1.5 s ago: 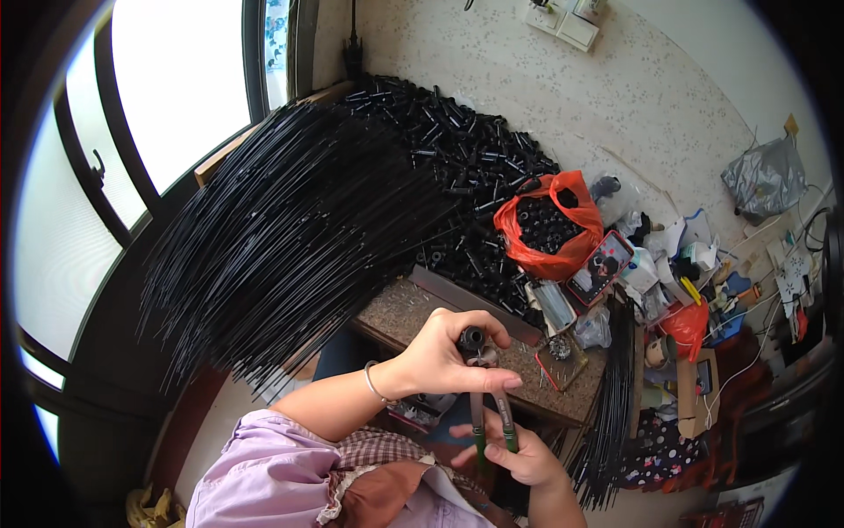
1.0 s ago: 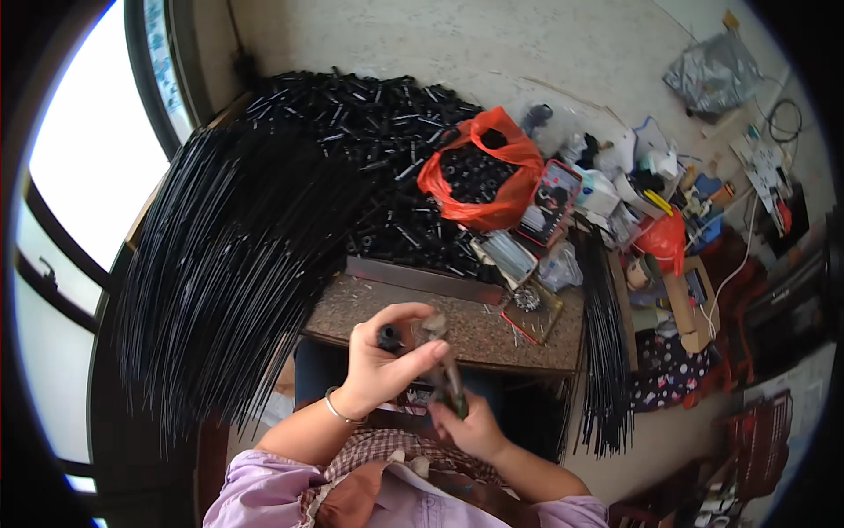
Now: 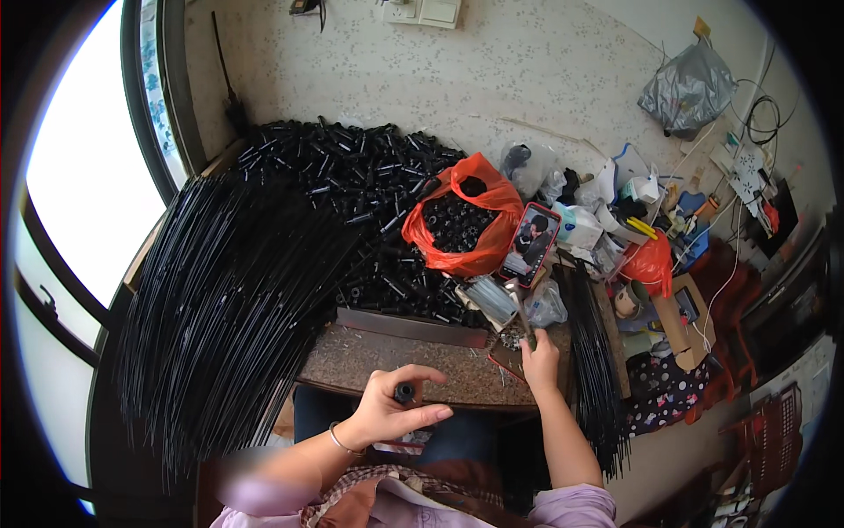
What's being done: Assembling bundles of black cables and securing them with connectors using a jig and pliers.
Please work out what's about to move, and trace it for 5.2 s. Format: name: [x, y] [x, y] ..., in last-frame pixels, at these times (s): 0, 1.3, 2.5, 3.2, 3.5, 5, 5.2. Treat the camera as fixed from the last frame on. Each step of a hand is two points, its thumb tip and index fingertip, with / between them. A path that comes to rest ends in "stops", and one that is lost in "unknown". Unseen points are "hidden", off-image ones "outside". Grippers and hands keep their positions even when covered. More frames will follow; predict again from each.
green-handled pliers: [524, 321] [536, 397] [471, 389] [428, 436] [429, 443] [452, 392] [449, 386]
black rod bundle with connector: [404, 392] [395, 432] [321, 434] [317, 422] [300, 428] [337, 424] [354, 428]
left hand: [455, 422]/[452, 392] [446, 467]/[434, 410] [374, 477]/[371, 403] [361, 447]/[352, 425] [354, 464]/[346, 435] [379, 452]/[366, 403] [387, 455]/[395, 419]
right hand: [529, 354]/[540, 345] [428, 452]/[449, 436] [417, 485]/[418, 474] [419, 499]/[412, 469] [396, 505]/[394, 475] [437, 462]/[446, 438] [454, 432]/[471, 412]

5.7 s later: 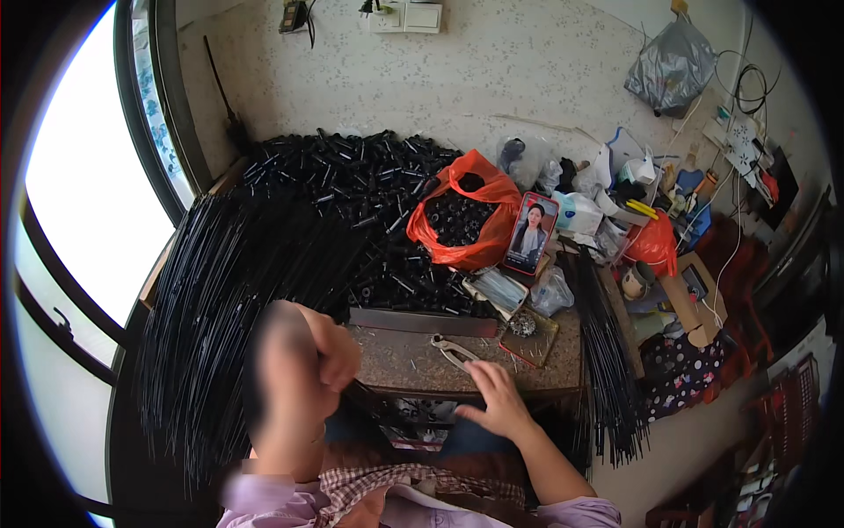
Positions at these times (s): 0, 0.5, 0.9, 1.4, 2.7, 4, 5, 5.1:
black rod bundle with connector: [376, 403] [598, 265] hidden hidden hidden hidden hidden hidden
bundle of thin black rods: hidden hidden hidden [200, 311] [238, 154] [431, 300] [420, 390] [415, 398]
left hand: [275, 370]/[326, 361] [385, 412]/[393, 395] [271, 388]/[269, 380] [213, 335]/[207, 338] [264, 178]/[264, 197] [287, 185]/[297, 216] [428, 414]/[439, 403] [423, 428]/[435, 418]
right hand: [466, 424]/[477, 381] [627, 338]/[637, 319] [635, 400]/[645, 390] [475, 424]/[477, 409] [484, 412]/[474, 404] [448, 397]/[436, 396] [454, 373]/[423, 383] [452, 365]/[416, 381]

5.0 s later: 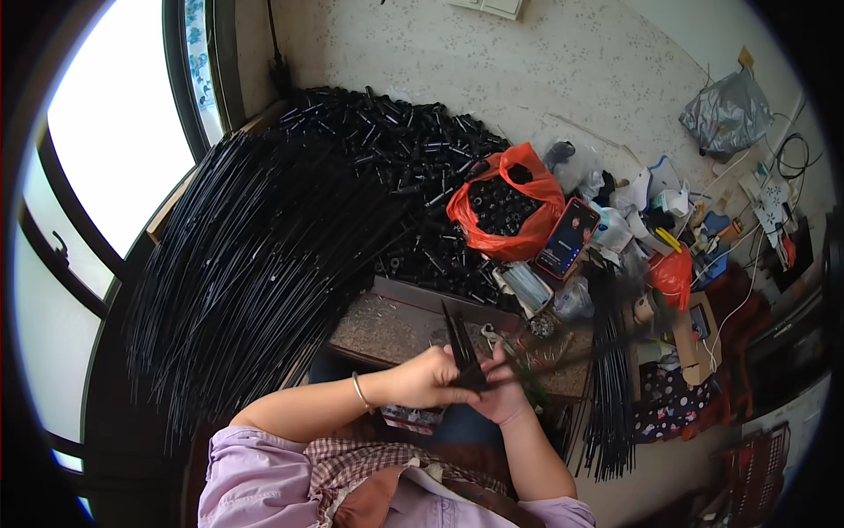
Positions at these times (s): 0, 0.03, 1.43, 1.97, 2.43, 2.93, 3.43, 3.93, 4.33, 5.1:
bundle of thin black rods: [471, 372] [464, 380] [447, 312] [457, 324] [467, 299] [473, 287] [453, 307] [432, 327] [428, 331] [424, 320]
left hand: [482, 399]/[495, 389] [471, 413]/[485, 404] [455, 384]/[472, 372] [464, 391]/[464, 380] [493, 386]/[506, 378] [503, 366]/[517, 357] unknown
right hand: [504, 360]/[468, 365] [504, 351]/[463, 362] [467, 333]/[455, 327] [479, 382]/[473, 359] [519, 278]/[511, 262] [537, 289]/[538, 289] [515, 373]/[508, 359] [514, 397]/[505, 384] [502, 399]/[488, 387] [497, 378]/[487, 368]

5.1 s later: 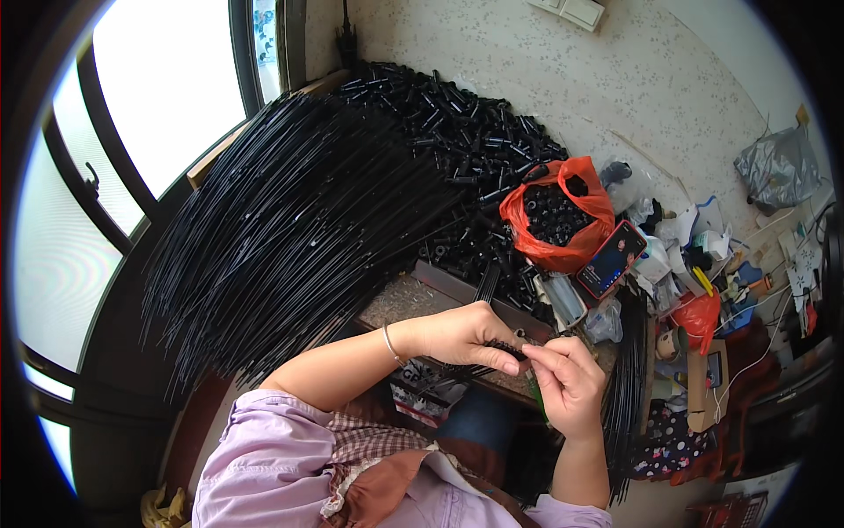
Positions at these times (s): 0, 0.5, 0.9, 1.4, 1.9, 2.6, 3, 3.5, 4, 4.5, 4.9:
bundle of thin black rods: [483, 304] [479, 305] [476, 306] [475, 306] [479, 309] [478, 321] [479, 331] [480, 336] [485, 333] [497, 325] [499, 325]
left hand: [518, 389]/[528, 370] [514, 396]/[529, 369] [517, 395]/[529, 365] [512, 399]/[521, 367] [516, 383]/[528, 361] [517, 376]/[534, 350] [492, 383]/[511, 363] [486, 369]/[496, 358] [491, 374]/[499, 362] [502, 404]/[504, 394] [488, 388]/[509, 340]
right hand: [546, 376]/[540, 363] [547, 381]/[542, 371] [543, 386]/[536, 375] [530, 378]/[528, 368] [540, 373]/[537, 364] [537, 373]/[534, 353] [536, 367]/[535, 351] [546, 358]/[547, 342] [548, 357]/[547, 341] [522, 359]/[523, 345] [537, 364]/[544, 351]

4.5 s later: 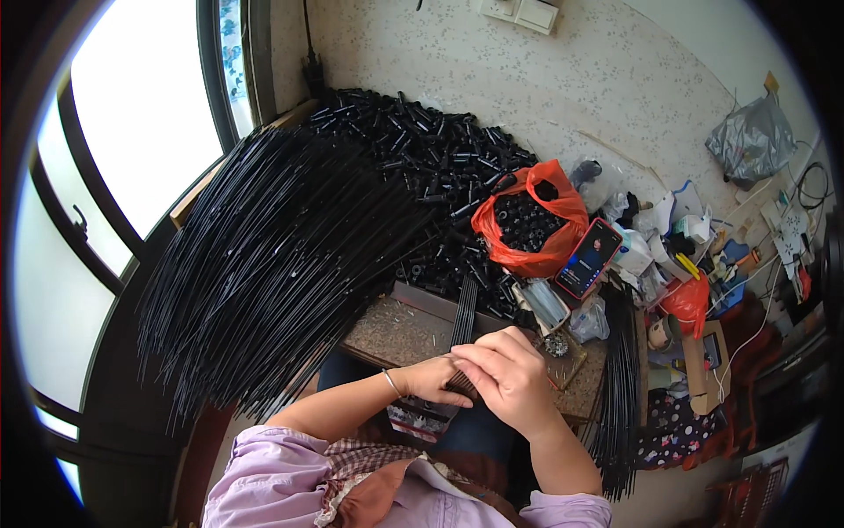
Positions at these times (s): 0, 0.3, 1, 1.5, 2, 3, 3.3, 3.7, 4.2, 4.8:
bundle of thin black rods: [462, 343] [466, 342] [445, 336] [451, 325] hidden hidden [447, 328] [447, 327] [446, 327] [444, 341]
left hand: [480, 416]/[483, 406] [469, 402]/[483, 354] [435, 409]/[460, 367] [436, 394]/[461, 352] unknown
right hand: [481, 374]/[479, 361] [498, 377]/[502, 364] [533, 311]/[531, 313] [546, 295]/[547, 293] [512, 307]/[508, 302] [499, 309]/[493, 303] [498, 308]/[496, 299] [507, 303]/[500, 296] [497, 303]/[495, 298] [541, 304]/[546, 303]

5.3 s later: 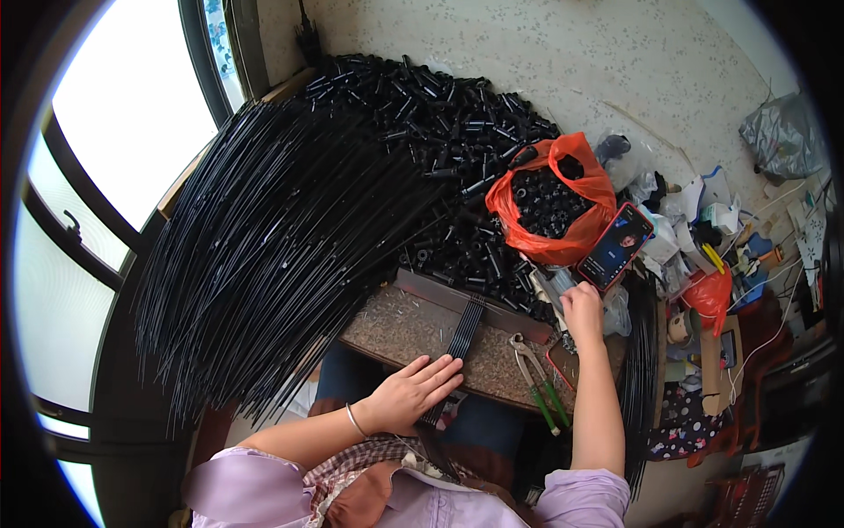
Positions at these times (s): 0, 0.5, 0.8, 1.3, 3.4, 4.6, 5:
bundle of thin black rods: [455, 354] [457, 347] [448, 352] [452, 354] [390, 419] [476, 432] [482, 411]
left hand: [428, 427]/[468, 389] [430, 422]/[469, 382] [424, 424]/[461, 387] [427, 427]/[465, 389] [439, 438]/[449, 450] [523, 384]/[543, 339] [490, 214]/[491, 203]
right hand: [571, 314]/[574, 310] [527, 317]/[520, 312] [547, 311]/[545, 305] [511, 322]/[506, 317] [421, 511]/[392, 489] [513, 401]/[502, 394] [521, 376]/[510, 370]

